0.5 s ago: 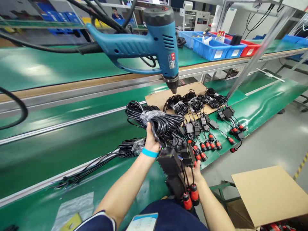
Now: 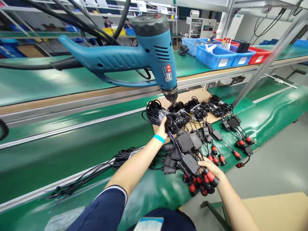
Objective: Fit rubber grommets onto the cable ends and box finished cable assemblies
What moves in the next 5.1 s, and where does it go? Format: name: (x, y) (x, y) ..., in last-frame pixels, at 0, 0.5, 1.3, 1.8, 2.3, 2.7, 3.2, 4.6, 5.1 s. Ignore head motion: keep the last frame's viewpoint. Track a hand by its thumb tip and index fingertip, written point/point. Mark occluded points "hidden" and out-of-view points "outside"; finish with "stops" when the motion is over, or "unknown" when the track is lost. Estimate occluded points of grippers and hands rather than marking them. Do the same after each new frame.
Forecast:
black cable bundle with red connectors: (166, 122) (168, 123) (176, 122) (196, 108) (194, 110) (191, 110) stops
black cable bundle with red connectors: (132, 158) (132, 158) (132, 158) (132, 158) (132, 158) (132, 158) (136, 155) (161, 120) (163, 123)
left hand: (167, 117)/(172, 118) (165, 119)/(170, 121) (171, 116)/(178, 118) (196, 100)/(202, 102) unknown
right hand: (197, 163)/(196, 161) (196, 145)/(200, 146) (202, 151)/(204, 154) (219, 134)/(219, 135) (213, 140)/(219, 136) (176, 165)/(179, 152) (136, 171)/(136, 147) (158, 135)/(158, 129) (163, 181)/(168, 177)

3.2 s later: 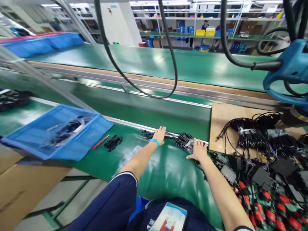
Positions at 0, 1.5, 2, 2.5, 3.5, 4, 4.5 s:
black cable bundle with red connectors: (191, 144) (227, 129) (227, 132) (227, 133) (227, 136) hidden hidden
left hand: (168, 137)/(167, 131) (224, 134)/(222, 132) (229, 136)/(225, 132) unknown
right hand: (187, 158)/(195, 139) (220, 142)/(221, 136) (203, 185)/(206, 185) (208, 198)/(212, 187) (173, 206)/(165, 195) unknown

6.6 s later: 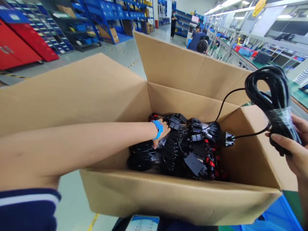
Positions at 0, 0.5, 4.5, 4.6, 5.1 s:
black cable bundle with red connectors: (278, 118) (252, 134) hidden hidden hidden
right hand: (269, 134)/(276, 114) (249, 145)/(256, 130) unknown

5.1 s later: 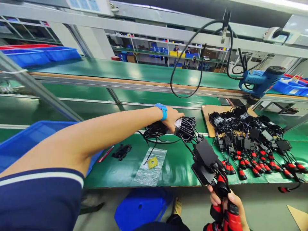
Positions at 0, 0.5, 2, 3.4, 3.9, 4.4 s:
black cable bundle with red connectors: (180, 127) (204, 136) (195, 143) (186, 138) (186, 138) hidden
left hand: (173, 133)/(183, 118) (197, 141)/(204, 135) (152, 178)/(147, 162) (173, 147)/(170, 146) (148, 183)/(148, 169) unknown
right hand: (230, 194)/(215, 186) (226, 178)/(221, 173) (199, 172)/(210, 157) (209, 154)/(208, 143) (193, 156)/(197, 143) outside

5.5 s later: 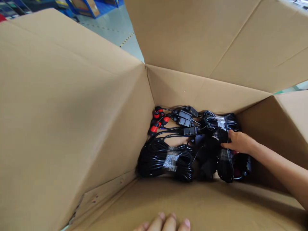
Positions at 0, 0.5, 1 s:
black cable bundle with red connectors: (169, 160) (165, 157) (166, 155)
right hand: (220, 142)/(226, 136) (166, 178)/(165, 143) (171, 175)/(172, 135)

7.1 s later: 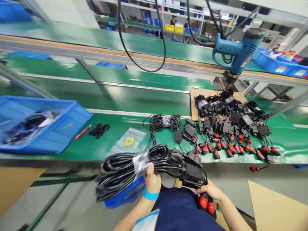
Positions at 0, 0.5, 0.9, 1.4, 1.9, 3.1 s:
black cable bundle with red connectors: (144, 166) (158, 137) (159, 134) (159, 130) (159, 130) (166, 125)
left hand: (148, 165)/(151, 159) (159, 134)/(164, 136) unknown
right hand: (199, 192)/(198, 186) (192, 160)/(194, 160) unknown

